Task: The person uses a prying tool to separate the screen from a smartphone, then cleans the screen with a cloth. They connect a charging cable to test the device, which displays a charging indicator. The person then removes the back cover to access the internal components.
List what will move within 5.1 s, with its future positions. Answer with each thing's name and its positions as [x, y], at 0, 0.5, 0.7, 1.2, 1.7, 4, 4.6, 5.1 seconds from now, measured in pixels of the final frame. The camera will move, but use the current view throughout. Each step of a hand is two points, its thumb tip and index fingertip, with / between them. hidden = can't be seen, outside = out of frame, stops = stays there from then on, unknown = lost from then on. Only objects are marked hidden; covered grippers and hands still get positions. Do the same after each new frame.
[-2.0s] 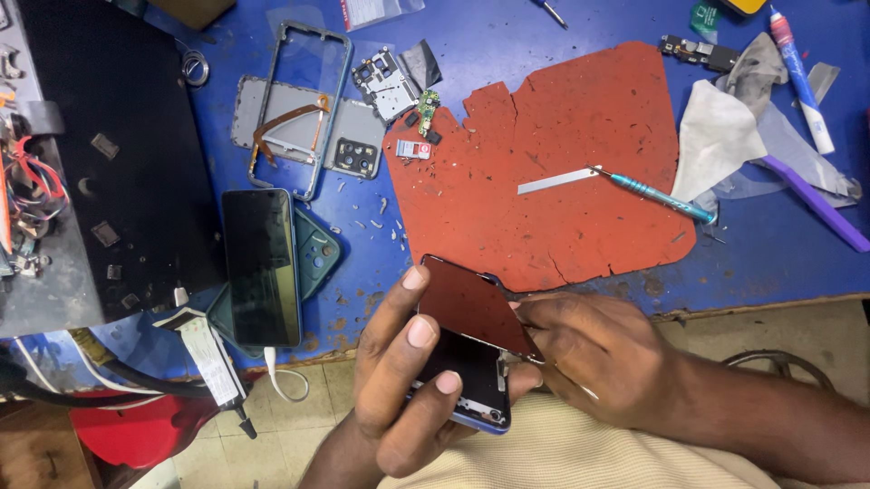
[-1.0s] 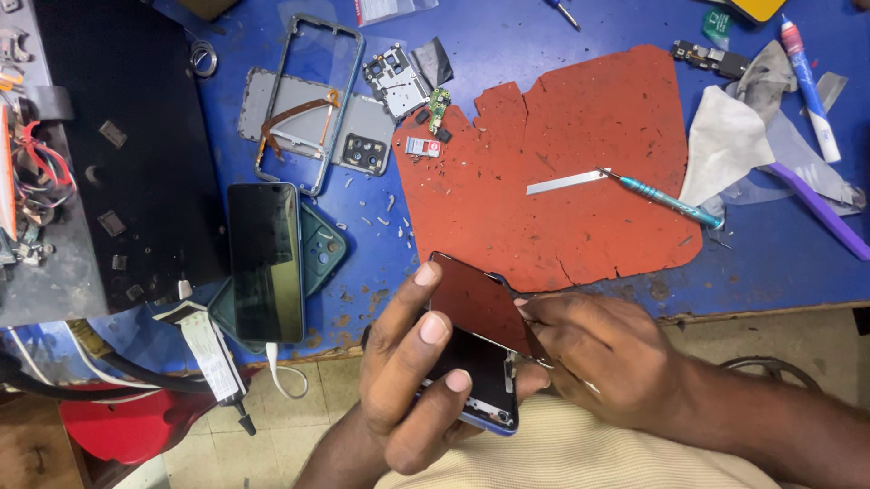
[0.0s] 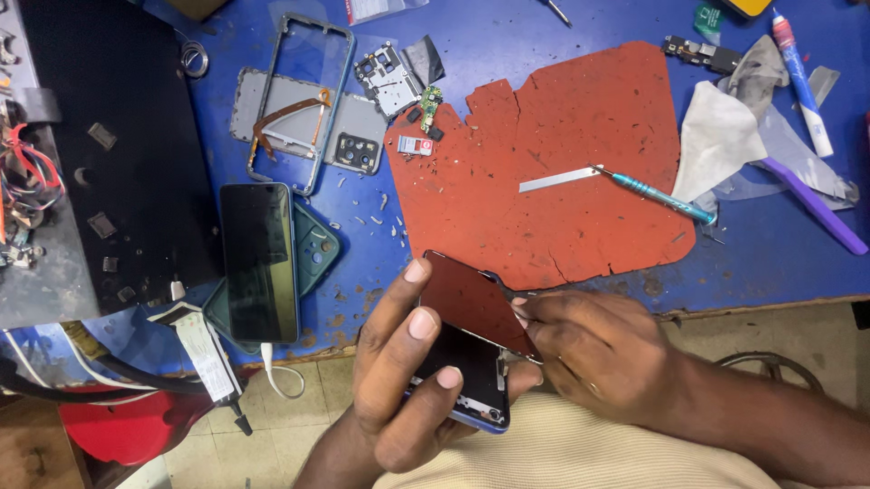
blue smartphone with loose screen: [469, 353] [472, 350] [474, 349] [475, 350] [471, 350] [409, 298] [438, 307] [451, 305]
long metal tweezers: [563, 367] [569, 350] [570, 355] [569, 355] [679, 381] hidden [591, 369] hidden
left hand: [536, 380]/[442, 371] [539, 381]/[450, 369] [541, 379]/[453, 368] [544, 377]/[453, 366] [537, 378]/[445, 359] [469, 359]/[373, 289] [500, 345]/[412, 282] [493, 321]/[427, 279]
right hand: [531, 335]/[541, 331] [547, 349]/[566, 343] [547, 344]/[566, 345] [554, 344]/[570, 344] [664, 393]/[675, 388] unknown

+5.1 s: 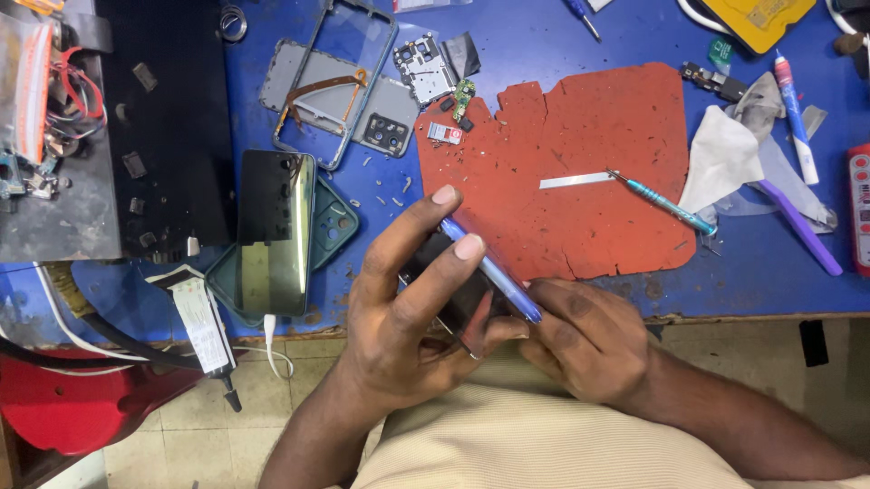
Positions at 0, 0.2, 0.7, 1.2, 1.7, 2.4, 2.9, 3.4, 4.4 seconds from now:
blue smartphone with loose screen: [478, 278] [478, 276] [476, 277] [480, 267] [479, 276] [479, 271] [481, 273] [478, 273] [486, 251]
left hand: [509, 304]/[470, 243] [522, 313]/[471, 239] [524, 322]/[460, 242] [522, 310]/[469, 234] [520, 316]/[467, 240] [525, 320]/[465, 234] [521, 313]/[467, 237] [519, 316]/[464, 238] [514, 309]/[478, 213]
right hand: [514, 332]/[538, 309] [512, 318]/[533, 300] [514, 311]/[522, 292] [522, 309]/[522, 294] [520, 314]/[523, 294] [515, 319]/[521, 292] [516, 316]/[525, 291] [519, 315]/[522, 295] [744, 221]/[784, 210]

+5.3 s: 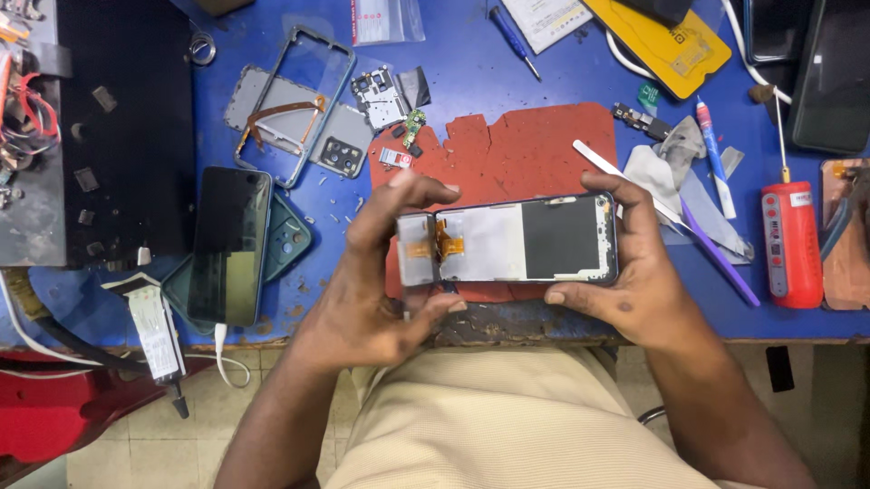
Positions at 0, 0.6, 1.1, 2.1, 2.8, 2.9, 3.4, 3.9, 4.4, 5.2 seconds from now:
blue smartphone with loose screen: [517, 242] [513, 247] [511, 259] [539, 249] [503, 256] [504, 256] [516, 254] [509, 254] [508, 254] [502, 255]
left hand: [465, 296]/[409, 178] [442, 299]/[412, 186] [436, 310]/[437, 208] [461, 312]/[439, 210] [453, 310]/[433, 213] [449, 309]/[425, 213] [449, 308]/[425, 206] [437, 298]/[435, 201] [439, 296]/[432, 196] [436, 303]/[425, 201]
right hand: [549, 296]/[587, 180] [551, 298]/[581, 202] [547, 311]/[557, 208] [447, 266]/[451, 245] [492, 266]/[496, 252] [547, 251]/[544, 249] [639, 209]/[654, 194] [584, 213]/[587, 206] [557, 213]/[563, 192] [654, 136]/[660, 128]

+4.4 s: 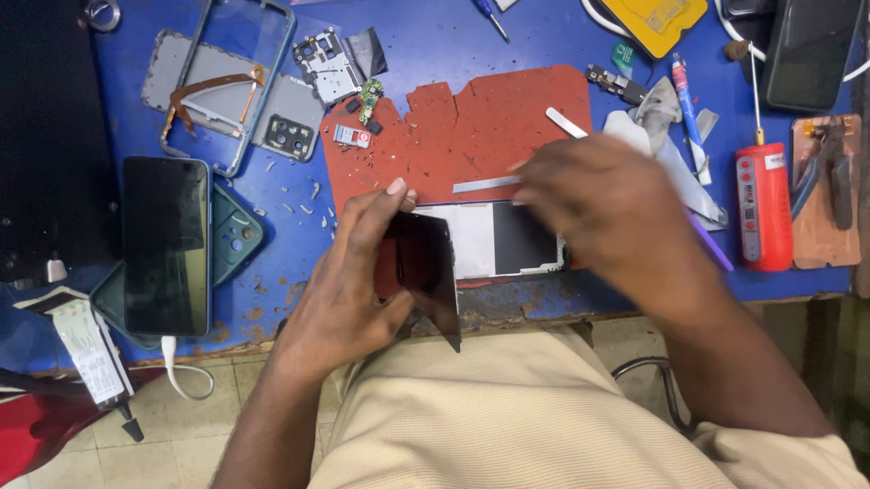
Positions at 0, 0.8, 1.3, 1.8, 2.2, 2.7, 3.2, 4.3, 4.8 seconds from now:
blue smartphone with loose screen: [483, 240] [476, 242] [455, 235] [454, 262] [452, 260] [440, 237] [442, 229] [434, 230] [444, 225]
flat metal blade: [489, 183] [489, 183] [489, 183] [481, 185] [486, 171] [492, 150] [492, 148] hidden hidden
left hand: [410, 287]/[396, 183] [408, 296]/[388, 189] [423, 299]/[355, 224] [425, 327]/[370, 251] [422, 324]/[364, 265] [444, 307]/[348, 268] [446, 311]/[347, 270] [444, 308]/[346, 269] [442, 312]/[354, 269]
right hand: [533, 191]/[538, 168] [633, 103]/[640, 94] [521, 173]/[513, 157] [484, 178]/[482, 172] [485, 146]/[496, 134] [503, 170]/[500, 147] [496, 153]/[502, 136] [446, 217]/[448, 201] [428, 249]/[427, 234]

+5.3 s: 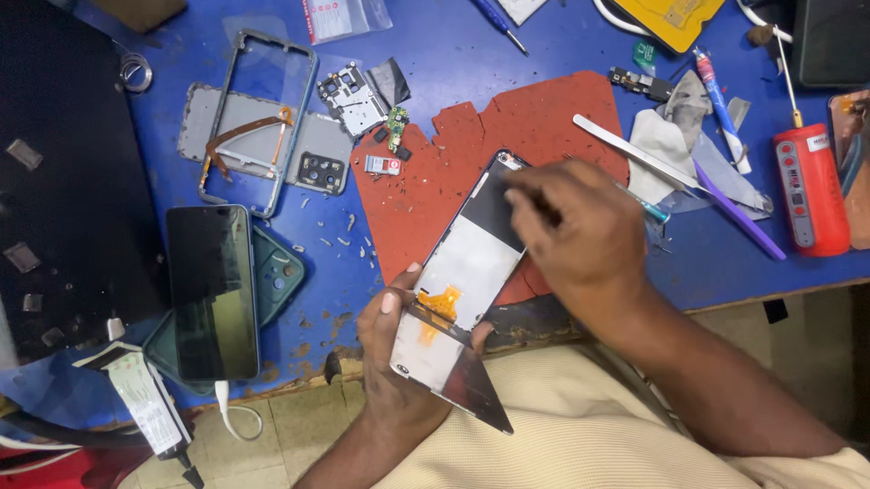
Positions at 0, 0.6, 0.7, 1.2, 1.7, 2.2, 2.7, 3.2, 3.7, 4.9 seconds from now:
flat metal blade: hidden hidden hidden hidden [559, 224] [611, 266] stops
purple toothbrush: [738, 212] [738, 212] [738, 212] [738, 212] [738, 212] [738, 212] [822, 125] [514, 237] [613, 172] [662, 228]
left hand: [483, 326]/[384, 302] [484, 327]/[389, 300] [483, 324]/[391, 300] [474, 324]/[391, 299] [477, 330]/[374, 291] [448, 327]/[372, 256] [444, 323]/[381, 257] [437, 317]/[358, 249] [437, 315]/[363, 244] [432, 310]/[351, 234]
right hand: [509, 200]/[508, 183] [498, 193]/[501, 178] [487, 212]/[487, 196] [458, 276]/[452, 255] [567, 238]/[568, 223] [747, 183]/[761, 161] [830, 179]/[837, 147] [538, 243]/[526, 224] [625, 193]/[634, 181] [664, 240]/[666, 217]

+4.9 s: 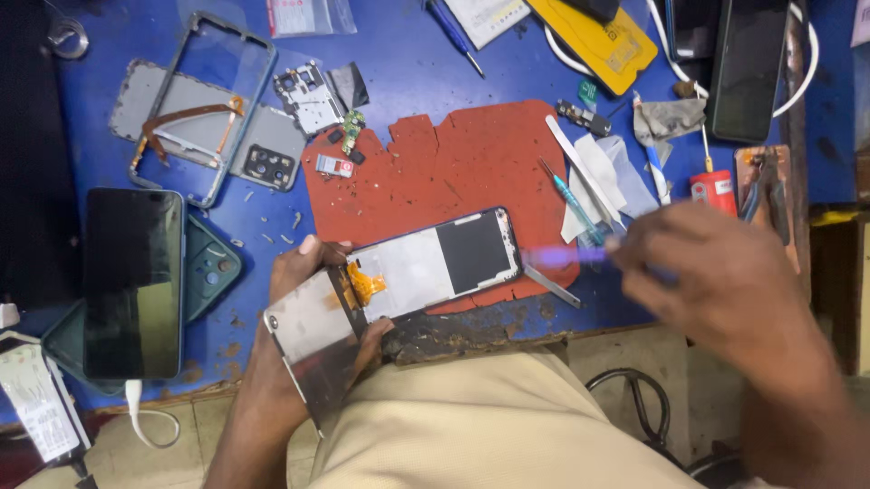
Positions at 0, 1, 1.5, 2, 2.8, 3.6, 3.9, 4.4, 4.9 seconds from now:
blue smartphone with loose screen: [424, 268] [419, 264] [423, 263] [420, 266] [441, 256] [429, 258] [433, 259] [430, 261] [441, 265]
flat metal blade: [552, 285] [552, 285] [552, 285] [552, 285] [552, 285] [548, 251] [524, 239] [519, 241] hidden
purple toothbrush: [612, 255] [525, 271] [534, 272] [505, 285] [609, 174] [623, 141] stops
left hand: [385, 319]/[308, 234] [386, 319]/[311, 235] [388, 322]/[313, 234] [384, 326]/[312, 244] [388, 332]/[339, 224] [379, 334]/[349, 241] [392, 347]/[361, 250] [397, 360]/[379, 247] [401, 359]/[391, 266]
right hand: [609, 266]/[613, 245] [540, 297]/[542, 280] [542, 287]/[541, 266] [535, 309]/[529, 283] [613, 213]/[616, 203] [558, 262]/[568, 253] [539, 250]/[535, 234] [534, 252]/[532, 237] [544, 280]/[540, 262]

